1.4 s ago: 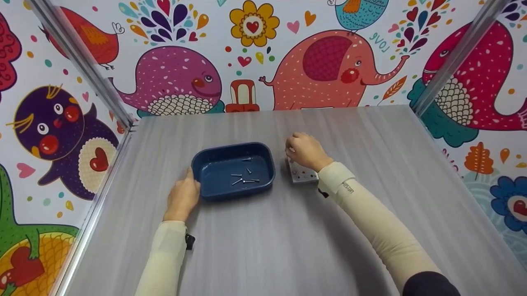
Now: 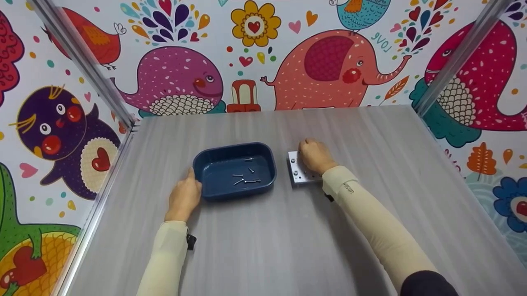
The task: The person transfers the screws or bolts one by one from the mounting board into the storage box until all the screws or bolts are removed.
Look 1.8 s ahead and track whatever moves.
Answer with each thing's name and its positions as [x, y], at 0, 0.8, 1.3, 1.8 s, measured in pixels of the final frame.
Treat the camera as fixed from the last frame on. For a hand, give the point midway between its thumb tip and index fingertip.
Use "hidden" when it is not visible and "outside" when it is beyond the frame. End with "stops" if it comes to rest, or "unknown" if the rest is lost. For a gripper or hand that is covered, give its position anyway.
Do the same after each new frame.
small metal screw: [292, 160] [294, 148] [277, 153] [270, 159]
right hand: [302, 153] [296, 146] [278, 151] [271, 158]

